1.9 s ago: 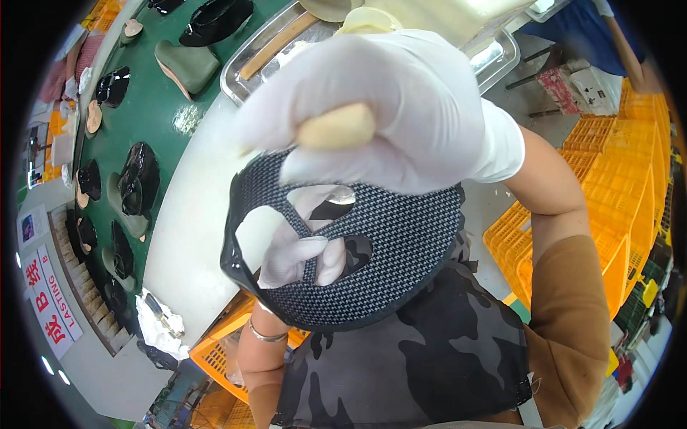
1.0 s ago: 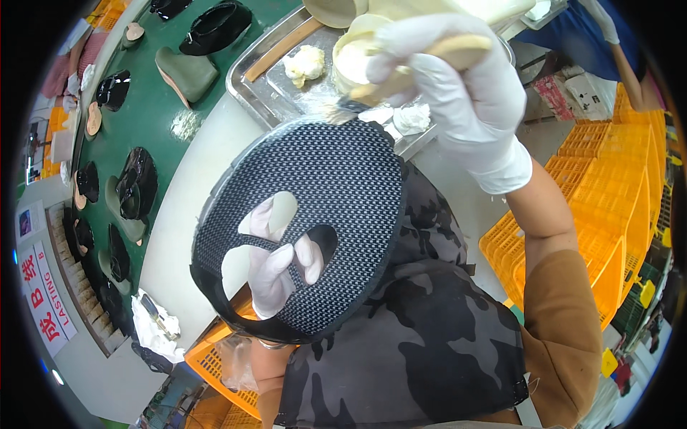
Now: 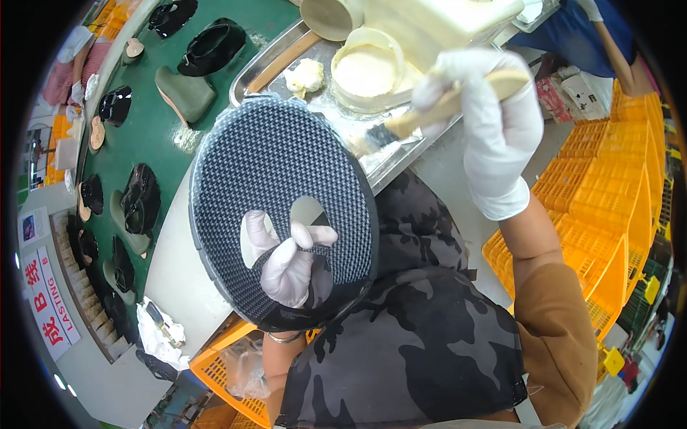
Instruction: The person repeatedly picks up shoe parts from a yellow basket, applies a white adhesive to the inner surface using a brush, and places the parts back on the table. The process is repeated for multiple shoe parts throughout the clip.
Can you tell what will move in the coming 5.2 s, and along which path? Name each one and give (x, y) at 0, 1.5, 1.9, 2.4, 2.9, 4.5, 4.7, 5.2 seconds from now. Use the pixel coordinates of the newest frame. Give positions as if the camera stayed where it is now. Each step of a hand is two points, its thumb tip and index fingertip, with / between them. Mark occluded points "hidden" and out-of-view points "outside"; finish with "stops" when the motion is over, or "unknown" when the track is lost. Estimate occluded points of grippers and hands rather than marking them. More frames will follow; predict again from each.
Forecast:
wooden-handled glue brush: (435, 110) (363, 146) (393, 183) (351, 183) (358, 59) hidden hidden hidden
black patent shoe upper with checked lining: (284, 212) (213, 235) (212, 256) (199, 272) (208, 191) (204, 203) stops
left hand: (290, 247)/(257, 205) (247, 242)/(239, 221) (248, 243)/(223, 255) (243, 270)/(210, 281) (211, 224)/(186, 200) (280, 363)/(280, 358) (290, 350)/(288, 350) (307, 340)/(298, 341)
right hand: (472, 79)/(450, 58) (357, 128)/(363, 89) (430, 126)/(401, 103) (354, 183)/(354, 147) (399, 23)/(385, 3) outside outside outside

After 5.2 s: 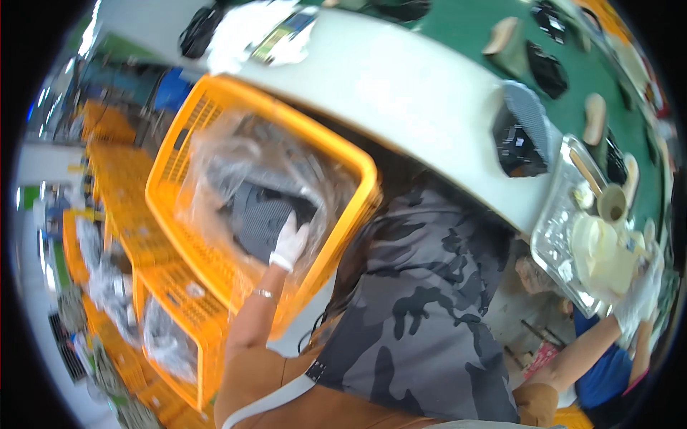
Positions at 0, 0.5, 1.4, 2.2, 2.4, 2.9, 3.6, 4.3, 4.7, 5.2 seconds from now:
wooden-handled glue brush: hidden (633, 248) (628, 242) (628, 257) (627, 256) (616, 254) (611, 254) (600, 253) (624, 256) (617, 274)
black patent shoe upper with checked lining: hidden hidden hidden hidden (385, 70) (457, 97) (527, 241) (530, 252) (526, 251) (521, 228)
stack of black patent shoe uppers: (268, 219) (287, 180) (362, 60) (396, 67) (414, 75) (465, 100) (542, 155) stops
left hand: (306, 224)/(292, 211) (303, 195)/(304, 195) (286, 60)/(308, 39) (347, 85)/(365, 59) (333, 75)/(351, 49) (433, 92)/(455, 77) (529, 219)/(536, 233) (532, 232)/(540, 240) (531, 229)/(537, 231) (523, 214)/(531, 204)
right hand: (651, 258)/(653, 247) (651, 251)/(647, 245) (645, 246)/(645, 238) (646, 264)/(648, 254) (646, 262)/(647, 253) (627, 258)/(629, 251) (617, 255)/(617, 247) (594, 251)/(598, 246) (623, 250)/(629, 246) (619, 270)/(623, 265)

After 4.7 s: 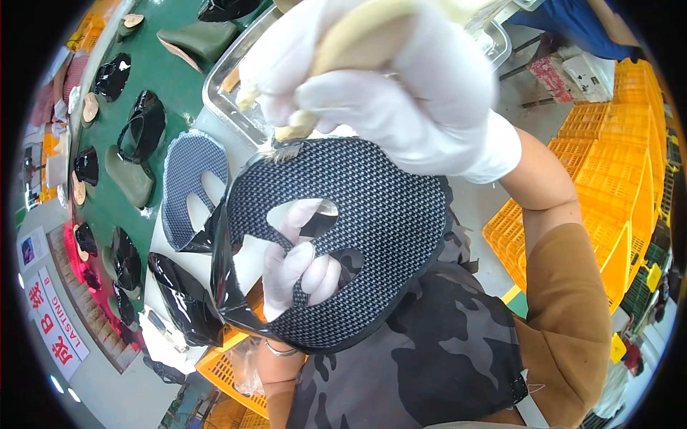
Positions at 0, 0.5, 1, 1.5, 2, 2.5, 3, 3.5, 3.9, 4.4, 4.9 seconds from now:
wooden-handled glue brush: (320, 80) (401, 70) (459, 59) (425, 59) (447, 36) (448, 52) (435, 85) (425, 126) (494, 159) (428, 141) (466, 47)
black patent shoe upper with checked lining: (331, 243) (305, 233) (290, 225) (299, 234) (295, 216) (274, 202) (262, 207) (317, 175) (280, 201) (294, 200) (215, 166)
left hand: (297, 243)/(314, 203) (282, 243)/(279, 206) (285, 247)/(265, 208) (293, 255)/(274, 218) (299, 252)/(260, 223) (279, 240)/(232, 210) (283, 233)/(249, 213) (275, 207)/(282, 169) (268, 220)/(247, 196) (288, 236)/(245, 232) (233, 206)/(199, 181)
right hand: (295, 100)/(283, 72) (389, 64)/(377, 41) (497, 31)/(455, 9) (460, 24)/(424, 9) (503, 6)/outside (495, 21)/(479, 1) (458, 55)/(451, 20) (428, 97)/(424, 72) (538, 94)/(501, 59) (427, 134)/(434, 102) (491, 56)/(482, 42)

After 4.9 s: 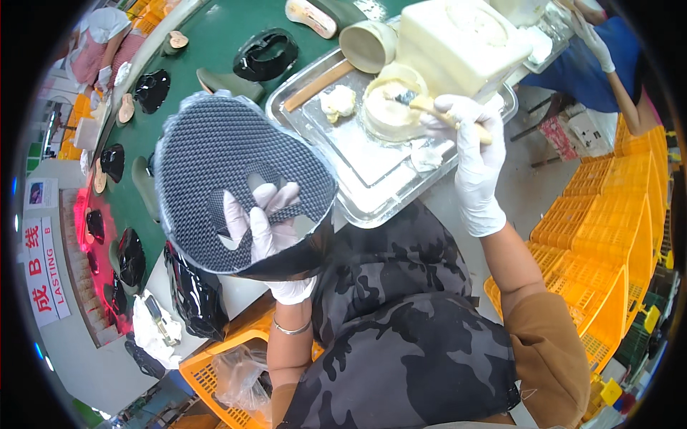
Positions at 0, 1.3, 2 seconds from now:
wooden-handled glue brush: (442, 114) (423, 122) (423, 122)
black patent shoe upper with checked lining: (245, 184) outside outside
left hand: (253, 217)/(230, 194) (229, 276)/(204, 265) (245, 279)/(225, 267)
right hand: (462, 120)/(457, 108) outside outside

